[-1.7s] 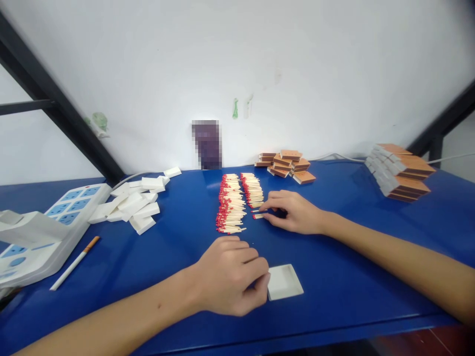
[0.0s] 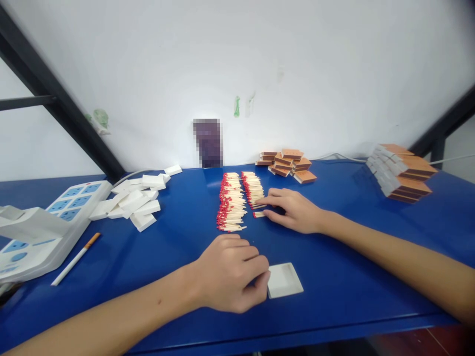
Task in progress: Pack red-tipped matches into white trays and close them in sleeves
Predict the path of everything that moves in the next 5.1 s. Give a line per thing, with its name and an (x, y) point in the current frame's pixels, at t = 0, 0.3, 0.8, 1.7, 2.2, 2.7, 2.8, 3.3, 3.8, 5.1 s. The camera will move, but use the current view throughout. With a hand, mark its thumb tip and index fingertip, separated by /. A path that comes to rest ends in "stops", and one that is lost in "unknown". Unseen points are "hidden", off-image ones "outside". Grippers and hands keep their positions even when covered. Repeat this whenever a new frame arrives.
white matchbox tray: (284, 280) (284, 280) (284, 280) (284, 280) (284, 280) (284, 280) (284, 280) (284, 280) (284, 280) (277, 256)
small bunch of red-tipped matches: (259, 212) (259, 212) (259, 211) (259, 211) (260, 211) (259, 210) (259, 210) (261, 212) (262, 213) (277, 227)
left hand: (265, 270)/(260, 276) (264, 270)/(260, 276) (265, 270)/(260, 276) (263, 271)/(259, 277) (265, 271)/(259, 277) (266, 271)/(260, 277) (265, 271)/(259, 277) (265, 272)/(260, 278) (266, 277)/(264, 276) (270, 272)/(262, 253)
right hand: (265, 213)/(255, 207) (264, 212)/(254, 206) (264, 212)/(254, 207) (265, 212)/(255, 206) (265, 213)/(258, 206) (265, 212)/(256, 204) (264, 212)/(257, 206) (264, 205)/(263, 207) (262, 218)/(259, 213) (282, 227)/(278, 235)

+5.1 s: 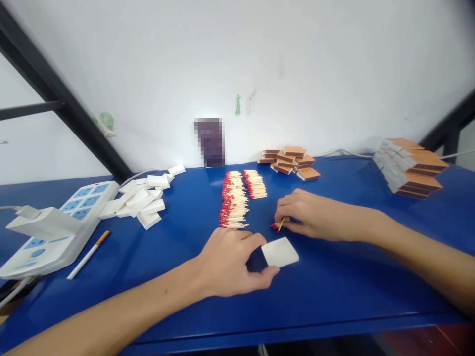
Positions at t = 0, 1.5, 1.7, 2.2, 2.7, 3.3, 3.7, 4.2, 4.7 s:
white matchbox tray: (280, 253) (285, 259) (283, 257) (270, 254) (267, 255) (267, 253) (267, 253) stops
small bunch of red-tipped matches: (279, 224) (285, 266) (287, 263) (264, 248) stops
left hand: (272, 268)/(265, 250) (272, 267)/(272, 244) (275, 271)/(268, 253) (275, 276)/(249, 262) (279, 282)/(260, 243) (277, 279)/(267, 242) (276, 274)/(273, 240) (273, 272)/(273, 239) (269, 266)/(256, 253)
right hand: (284, 225)/(281, 233) (277, 233)/(264, 231) (274, 234)/(272, 240) (276, 217)/(255, 214) (274, 232)/(273, 229) (272, 244)/(277, 242) (286, 223)/(284, 215) (292, 227)/(290, 228) (293, 234)/(294, 235)

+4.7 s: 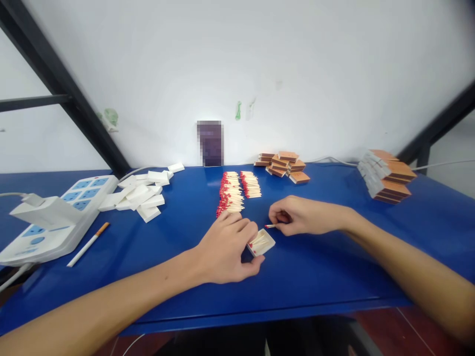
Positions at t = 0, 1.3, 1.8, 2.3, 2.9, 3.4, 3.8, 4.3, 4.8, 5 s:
white matchbox tray: (260, 242) (270, 242) (267, 238) (267, 248) (268, 244) (271, 246) (270, 244) stops
small bunch of red-tipped matches: (259, 242) (270, 243) (265, 241) (265, 248) (268, 248) (271, 251) (270, 248) stops
left hand: (261, 257)/(249, 245) (261, 250)/(266, 247) (259, 247)/(265, 242) (263, 260)/(269, 244) (261, 253)/(270, 245) (260, 252)/(264, 253) (259, 251)/(271, 248) (258, 249)/(274, 245) (258, 249)/(276, 235) (258, 248)/(275, 239)
right hand: (283, 230)/(283, 230) (262, 214)/(261, 216) (262, 217)/(259, 216) (264, 216)/(257, 213) (264, 211)/(257, 206) stops

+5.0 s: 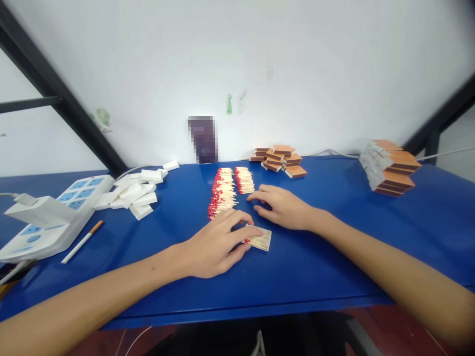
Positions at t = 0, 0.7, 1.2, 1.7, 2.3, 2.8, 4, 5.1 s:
white matchbox tray: (258, 238) (257, 238) (258, 240) (264, 246) (263, 252) stops
small bunch of red-tipped matches: (258, 241) (256, 243) (257, 245) (266, 253) (262, 258) stops
left hand: (247, 244)/(265, 235) (248, 245)/(255, 242) (250, 247)/(257, 243) (251, 254)/(262, 253) (258, 269)/(261, 250) (256, 271)/(258, 252) (255, 267)/(258, 250) (255, 268)/(258, 251)
right hand: (257, 208)/(249, 202) (257, 208)/(249, 202) (257, 208)/(248, 202) (256, 208)/(248, 203) (257, 206)/(246, 193) (253, 205)/(247, 190) (253, 208)/(248, 199) (255, 206)/(248, 204)

